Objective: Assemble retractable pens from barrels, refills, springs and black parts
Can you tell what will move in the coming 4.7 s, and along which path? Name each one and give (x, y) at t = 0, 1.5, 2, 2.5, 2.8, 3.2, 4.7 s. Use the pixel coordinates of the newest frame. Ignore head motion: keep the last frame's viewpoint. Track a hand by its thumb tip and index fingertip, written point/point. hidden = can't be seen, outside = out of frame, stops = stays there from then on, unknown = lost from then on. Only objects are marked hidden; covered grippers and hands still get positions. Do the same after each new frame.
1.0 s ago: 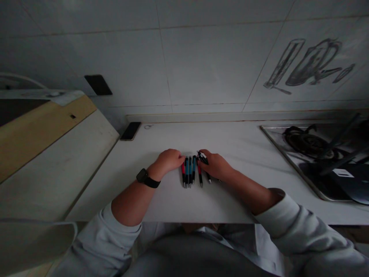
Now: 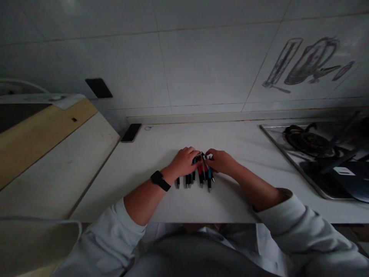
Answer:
bunch of retractable pens: (207, 170) (206, 169) (204, 173) (203, 175) stops
blue retractable pen: hidden (215, 172) (211, 175) (210, 177) (210, 173) (206, 160) (194, 145)
white retractable pen: (204, 165) (205, 172) (206, 171) (207, 175) stops
left hand: (201, 162)/(201, 154) (200, 160)/(200, 155) (201, 162)/(197, 159) (200, 161)/(198, 157) (196, 157)/(195, 154) (200, 160)/(200, 155) (185, 146)/(184, 144)
right hand: (208, 160)/(206, 155) (208, 158)/(204, 155) (206, 161)/(202, 157) (208, 162)/(204, 159) (209, 158)/(204, 154) (207, 151)/(203, 142) (203, 147)/(201, 148)

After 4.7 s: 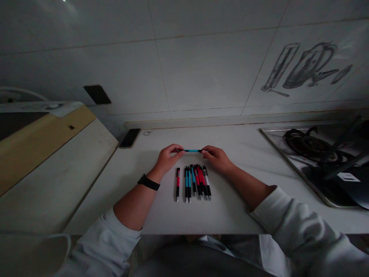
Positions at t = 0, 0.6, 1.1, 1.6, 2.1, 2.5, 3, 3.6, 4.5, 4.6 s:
blue retractable pen: (193, 151) (193, 150) (192, 150) (192, 150) (191, 150) (191, 151) (187, 148) (184, 154) hidden hidden
black pen grip section: hidden hidden hidden hidden hidden (207, 152) (212, 150) (215, 151) stops
right hand: (202, 152)/(200, 154) (204, 151)/(203, 154) (204, 151)/(204, 152) (204, 151)/(204, 152) (203, 153)/(203, 150) (201, 155)/(200, 150) (207, 151)/(205, 151) (211, 152)/(209, 153) stops

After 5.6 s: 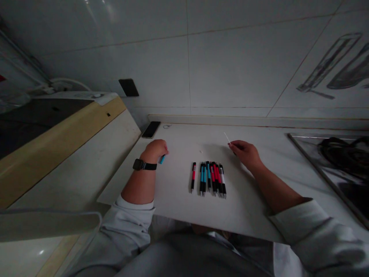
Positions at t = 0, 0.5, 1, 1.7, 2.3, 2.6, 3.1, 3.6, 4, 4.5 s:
thin white pen refill: (227, 138) (232, 139) (229, 144) (227, 148) (236, 141) (238, 141) (217, 141) (217, 136) (224, 139) (237, 142)
black pen grip section: (235, 148) (223, 150) (209, 153) (205, 153) (194, 146) (195, 148) (200, 147) (201, 147) (200, 147) (197, 142)
small metal spring: hidden hidden hidden hidden hidden hidden (206, 143) (211, 139) (222, 143) (211, 144)
left hand: (167, 154)/(166, 153) (202, 148)/(200, 146) (211, 156)/(212, 151) (212, 153)/(212, 155) (201, 146)/(201, 147) (202, 147)/(202, 149) (204, 147)/(204, 148) (205, 147)/(205, 147) (204, 146)/(204, 147) (198, 139)/(199, 141)
right hand: (229, 145)/(229, 146) (226, 145)/(227, 146) (222, 147)/(223, 148) (220, 149)/(219, 148) (236, 143)/(236, 137) (239, 146)/(237, 142) (212, 142)/(211, 141) (213, 137)/(213, 139) (224, 141)/(222, 141) (208, 145)/(208, 145)

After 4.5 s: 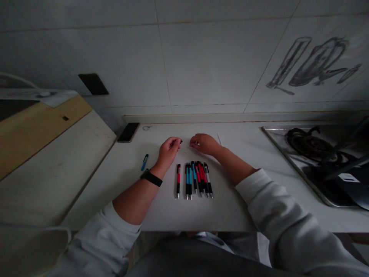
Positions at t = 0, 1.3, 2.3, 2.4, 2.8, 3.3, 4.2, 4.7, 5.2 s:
thin white pen refill: (219, 139) (222, 137) (219, 140) (219, 140) (219, 140) (219, 139) (209, 141) stops
black pen grip section: (179, 142) (181, 143) (181, 143) (181, 143) (181, 143) (180, 143) (183, 145) (188, 153) (193, 150)
small metal spring: (194, 143) (205, 141) (193, 141) stops
left hand: (180, 140)/(181, 141) (181, 141)/(182, 143) (181, 141)/(182, 143) (181, 140)/(182, 143) (181, 140)/(182, 143) (180, 141)/(181, 143) (184, 144)/(184, 144) (193, 156)/(189, 149) (189, 150)/(188, 152)
right hand: (192, 145)/(191, 145) (224, 138)/(223, 137) (196, 142)/(193, 141) (195, 142)/(192, 141) (194, 143)/(191, 141) (224, 144)/(225, 142) (212, 143)/(214, 144) (194, 153)/(195, 158) (199, 149)/(199, 155)

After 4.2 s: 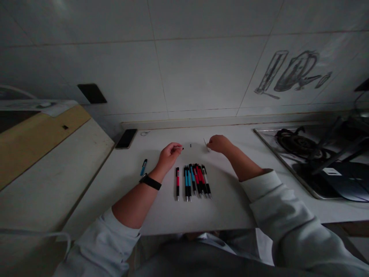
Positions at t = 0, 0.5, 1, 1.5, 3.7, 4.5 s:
black pen grip section: (180, 148) (186, 156) (192, 153) (191, 153) (193, 153) (192, 160)
silver pen tip cone: hidden hidden (186, 153) (185, 154) (150, 140) (145, 143)
left hand: (182, 148)/(182, 147) (191, 159)/(186, 152) (187, 153)/(186, 155) (185, 151)/(184, 156) (152, 144)/(154, 139) (189, 166)/(193, 156)
right hand: (208, 146)/(210, 147) (192, 156)/(193, 161) (196, 152)/(196, 158) (194, 154)/(195, 158) (196, 154)/(193, 152) (192, 158)/(191, 157)

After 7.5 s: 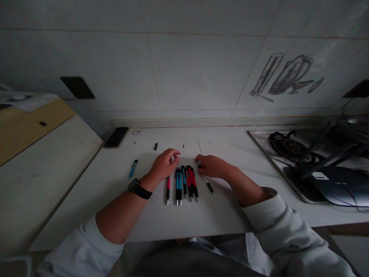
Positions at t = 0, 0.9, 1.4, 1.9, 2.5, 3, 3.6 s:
white retractable pen: (206, 179) (182, 154) stops
right hand: (200, 170)/(196, 163) (192, 159)/(189, 155) (194, 154)/(191, 153) (194, 153)/(191, 155) (194, 154)/(193, 151) (194, 156)/(194, 151) (192, 158)/(191, 155)

